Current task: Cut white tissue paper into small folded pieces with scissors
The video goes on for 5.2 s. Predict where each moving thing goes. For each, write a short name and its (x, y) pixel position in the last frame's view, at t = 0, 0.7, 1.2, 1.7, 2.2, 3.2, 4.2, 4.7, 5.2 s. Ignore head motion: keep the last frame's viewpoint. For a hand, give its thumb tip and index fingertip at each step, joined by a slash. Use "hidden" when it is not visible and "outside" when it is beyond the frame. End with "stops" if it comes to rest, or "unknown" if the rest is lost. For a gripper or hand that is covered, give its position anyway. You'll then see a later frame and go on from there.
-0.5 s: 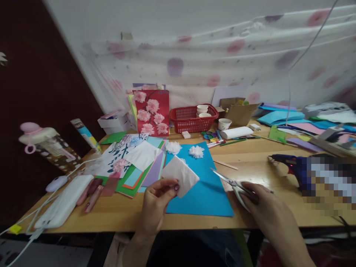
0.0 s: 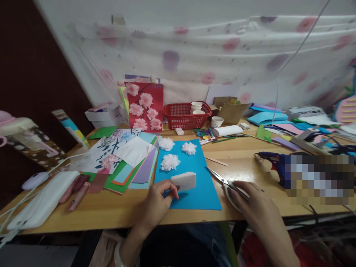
folded white tissue paper: (184, 181) (190, 186) (195, 189) (198, 191) (195, 189) (203, 193) (192, 184) (191, 183) (176, 171)
left hand: (174, 191)/(177, 199) (182, 191)/(183, 197) (178, 195)/(184, 193) (176, 198)/(193, 174) (186, 192)/(184, 170) (192, 190)/(182, 186) (184, 190)/(187, 181) (183, 191)/(185, 178) (171, 180)/(168, 166)
right hand: (230, 188)/(229, 185) (191, 192)/(185, 183) (193, 192)/(185, 186) (193, 193)/(185, 185) (191, 191)/(184, 185) (209, 178)/(195, 177) (197, 186)/(189, 182) (192, 191)/(190, 188) (229, 190)/(228, 188)

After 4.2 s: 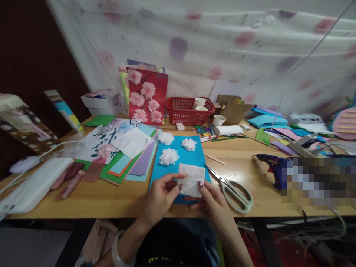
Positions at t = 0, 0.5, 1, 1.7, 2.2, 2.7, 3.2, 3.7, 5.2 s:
folded white tissue paper: (191, 180) (190, 179) (176, 166) (161, 161) (165, 163) (167, 164) (177, 181) (187, 196) (167, 169)
scissors with pale green handles: (227, 186) (227, 186) (227, 185) (215, 192) (192, 204) (192, 201) (220, 189) (212, 189) hidden
left hand: (183, 185)/(187, 177) (182, 187)/(184, 174) (171, 174)/(168, 161) (156, 168)/(156, 157) (160, 172)/(159, 159) (164, 174)/(162, 160) (171, 192)/(176, 190) (177, 206)/(174, 197) (163, 179)/(165, 162)
right hand: (197, 182)/(188, 178) (191, 187)/(189, 184) (227, 188)/(226, 186) (223, 200)/(209, 199) (228, 202)/(180, 211) (224, 199)/(180, 209) (201, 192)/(201, 185) (198, 190)/(199, 185) unknown

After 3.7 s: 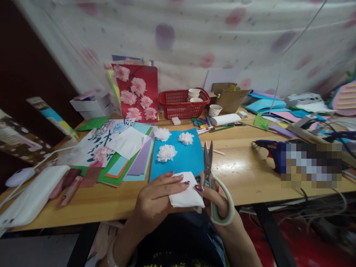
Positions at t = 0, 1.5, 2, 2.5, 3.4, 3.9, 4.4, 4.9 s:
folded white tissue paper: (186, 191) (164, 166) (168, 166) (167, 167) (172, 176) (173, 176) (170, 173) (180, 182)
scissors with pale green handles: (210, 182) hidden hidden (196, 205) (200, 208) (201, 207) (195, 202) (201, 209)
left hand: (177, 202)/(172, 194) (162, 176)/(161, 159) (167, 176)/(162, 163) (167, 177)/(161, 163) (171, 188)/(167, 182) (173, 187)/(168, 183) (169, 186)/(162, 176) (179, 194)/(173, 193)

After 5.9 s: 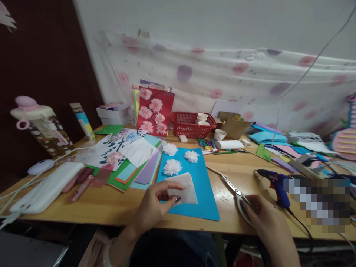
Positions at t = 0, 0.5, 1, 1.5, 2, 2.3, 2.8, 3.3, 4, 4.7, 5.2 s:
folded white tissue paper: (183, 189) (188, 204) (193, 197) (197, 196) (199, 197) (199, 198) (196, 202) (194, 200) (191, 208) (187, 211) (191, 214)
left hand: (178, 198)/(184, 190) (186, 206)/(185, 179) (184, 193)/(188, 185) (185, 205)/(192, 181) (188, 213)/(188, 175) (190, 207)/(188, 172) (190, 193)/(184, 173) (190, 199)/(186, 194) (185, 199)/(187, 192) (180, 200)/(186, 201) (189, 204)/(187, 201)
right hand: (242, 199)/(245, 202) (193, 203)/(190, 200) (195, 198)/(190, 192) (192, 196)/(186, 192) (192, 196)/(187, 194) (192, 196)/(187, 196) (193, 201)/(186, 199) (195, 201)/(189, 197) (201, 210)/(197, 213) (200, 222)/(189, 226) (203, 221)/(189, 224)

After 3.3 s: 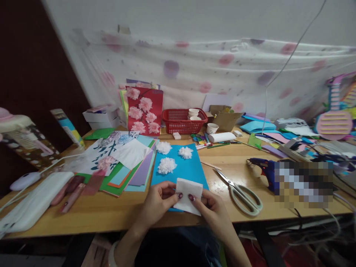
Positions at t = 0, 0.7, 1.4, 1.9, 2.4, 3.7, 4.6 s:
folded white tissue paper: (189, 196) (186, 204) (182, 207) (187, 209) (188, 209) (189, 194) (165, 175)
left hand: (185, 195)/(181, 190) (178, 196)/(181, 189) (175, 197)/(180, 198) (183, 201)/(182, 197) (183, 200)/(176, 194) (184, 199)/(189, 202) (162, 178)/(161, 170)
right hand: (189, 197)/(184, 193) (196, 204)/(192, 208) (196, 216)/(185, 222) (198, 215)/(185, 220) (197, 198)/(196, 216) (191, 199)/(185, 204) (236, 191)/(235, 191)

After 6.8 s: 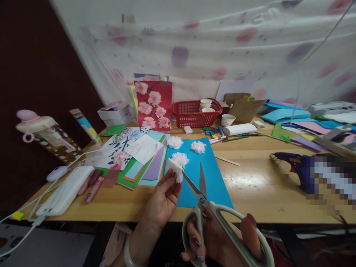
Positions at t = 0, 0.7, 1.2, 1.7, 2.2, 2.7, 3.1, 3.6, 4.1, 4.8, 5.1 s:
folded white tissue paper: (175, 171) (183, 178) (178, 176) (192, 185) (186, 181) (193, 184) (198, 188) (195, 184) (197, 185) (200, 189) (193, 191)
scissors with pale green handles: (207, 210) (206, 213) (200, 210) (208, 212) (221, 197) (259, 188) stops
left hand: (175, 177)/(171, 171) (186, 185)/(179, 181) (181, 183)/(175, 178) (194, 194)/(189, 190) (185, 187)/(183, 184) (185, 190)/(185, 196) (184, 192)/(186, 202) (187, 199)/(191, 170) (205, 195)/(194, 167) (201, 192)/(197, 171) (197, 181)/(200, 181)
right hand: (251, 214)/(197, 221) (227, 210)/(202, 232) (211, 214)/(203, 243) (222, 207)/(200, 226) (221, 198)/(220, 201) (266, 193)/(264, 191) (202, 196)/(199, 187) (198, 190)/(194, 186) (202, 193)/(193, 187) (199, 195)/(192, 196) (193, 197)/(187, 196)

